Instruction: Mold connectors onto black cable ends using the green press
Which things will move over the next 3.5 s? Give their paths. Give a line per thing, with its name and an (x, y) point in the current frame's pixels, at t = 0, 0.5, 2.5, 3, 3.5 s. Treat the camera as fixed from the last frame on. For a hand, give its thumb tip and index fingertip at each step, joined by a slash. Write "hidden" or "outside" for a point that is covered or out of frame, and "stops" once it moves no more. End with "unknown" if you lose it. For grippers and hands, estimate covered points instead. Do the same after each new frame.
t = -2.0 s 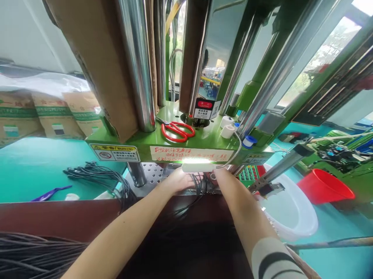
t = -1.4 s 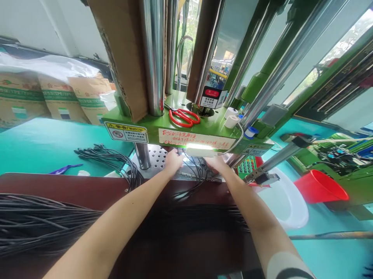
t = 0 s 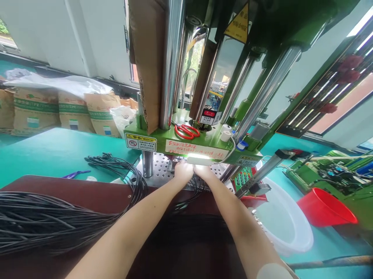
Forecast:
small bunch of black cables: (196, 184) (195, 187) (189, 184) (192, 185) (193, 186)
left hand: (192, 165)/(191, 165) (190, 164)/(190, 164) (183, 210)/(189, 198) (176, 212)/(183, 206) (175, 212)/(180, 208)

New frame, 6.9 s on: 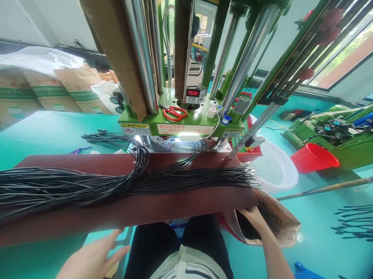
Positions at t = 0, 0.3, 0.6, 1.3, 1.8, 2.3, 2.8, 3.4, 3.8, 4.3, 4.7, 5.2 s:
bunch of black cables with silver plugs: hidden hidden (227, 215) (254, 183) (250, 177) (250, 180) (255, 180) (249, 179) (238, 184) (236, 187) (227, 191) (225, 195)
right hand: (239, 205)/(238, 194) (241, 209)/(238, 201) (239, 236)/(231, 224) (277, 167)/(270, 158) (264, 182)/(263, 171) (267, 175)/(257, 170) (282, 178)/(268, 179) (261, 174)/(255, 173) (251, 175)/(246, 175) (248, 179)/(244, 173) (226, 184)/(220, 181) (216, 178)/(204, 173)

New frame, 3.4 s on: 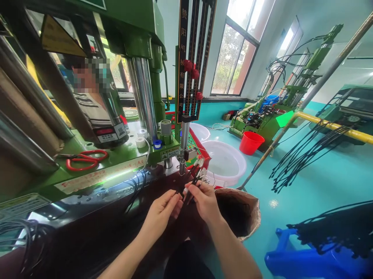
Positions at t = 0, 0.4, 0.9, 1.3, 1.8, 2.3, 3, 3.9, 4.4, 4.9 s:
bunch of black cables with silver plugs: (186, 194) (179, 204) (178, 209) (171, 218) (173, 224) (134, 233) (167, 219) (166, 216) (167, 214) (163, 214)
left hand: (179, 195)/(181, 201) (179, 207)/(176, 218) (179, 218)/(179, 228) (177, 225)/(183, 222) (179, 211)/(183, 219) (143, 218)/(147, 222) (175, 211)/(172, 220) (171, 205)/(172, 211) (176, 206)/(173, 214) (165, 204)/(163, 210)
right hand: (192, 184)/(190, 185) (188, 188)/(185, 191) (184, 195)/(181, 190) (168, 211)/(164, 210) (152, 213)/(143, 212) (161, 182)/(154, 177) (178, 202)/(175, 203) (181, 202)/(177, 197) (180, 205)/(177, 197) (181, 204)/(179, 194)

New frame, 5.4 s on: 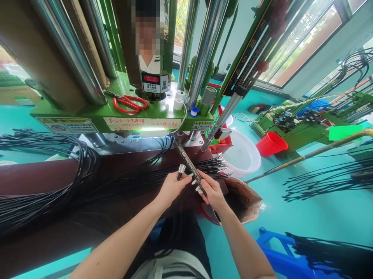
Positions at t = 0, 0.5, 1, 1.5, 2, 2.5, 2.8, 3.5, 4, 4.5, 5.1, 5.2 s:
bunch of black cables with silver plugs: (184, 182) (182, 183) (184, 186) (184, 187) (181, 185) (181, 186) (179, 189) (178, 190) (179, 192) (174, 173) (170, 172) (170, 172)
metal connector jig bar: (190, 164) (191, 166) (189, 167) (189, 168) (189, 168) (186, 169) (184, 171) (185, 173) (183, 174) (173, 158) (167, 160) (167, 160)
left hand: (193, 176)/(187, 182) (180, 168)/(178, 174) (186, 171)/(182, 177) (186, 172)/(181, 178) (168, 165)/(171, 167) (179, 171)/(176, 178) (179, 171)/(174, 179) (173, 166)/(166, 182) (175, 169)/(171, 182) (154, 188)/(154, 181) (201, 175)/(203, 167) (208, 172)/(208, 161)
right hand: (201, 179)/(197, 170) (201, 179)/(197, 170) (201, 181)/(196, 172) (201, 182)/(195, 173) (200, 180)/(196, 173) (200, 182)/(194, 174) (198, 184)/(192, 176) (200, 184)/(194, 177) (198, 187)/(193, 177) (187, 157)/(183, 157) (226, 160)/(225, 158) (225, 158)/(222, 161)

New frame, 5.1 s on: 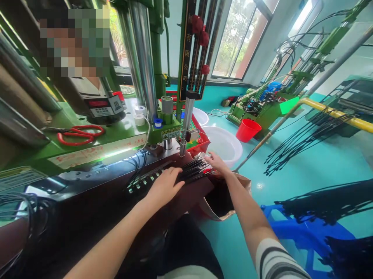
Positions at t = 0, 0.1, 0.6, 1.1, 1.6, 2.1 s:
left hand: (182, 181)/(182, 173) (190, 175)/(188, 164) (190, 164)/(189, 167) (188, 166)/(187, 167) (188, 166)/(186, 166) (190, 168)/(187, 169)
right hand: (205, 158)/(204, 156) (203, 156)/(202, 160) (206, 155)/(207, 147) (202, 172)/(202, 169) (202, 173)/(199, 170) (199, 175)/(201, 174)

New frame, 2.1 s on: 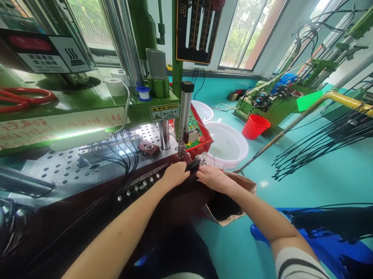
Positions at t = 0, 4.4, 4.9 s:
left hand: (188, 172)/(185, 172) (117, 177)/(111, 164) (125, 174)/(130, 173)
right hand: (198, 179)/(200, 178) (146, 146)/(139, 139) unknown

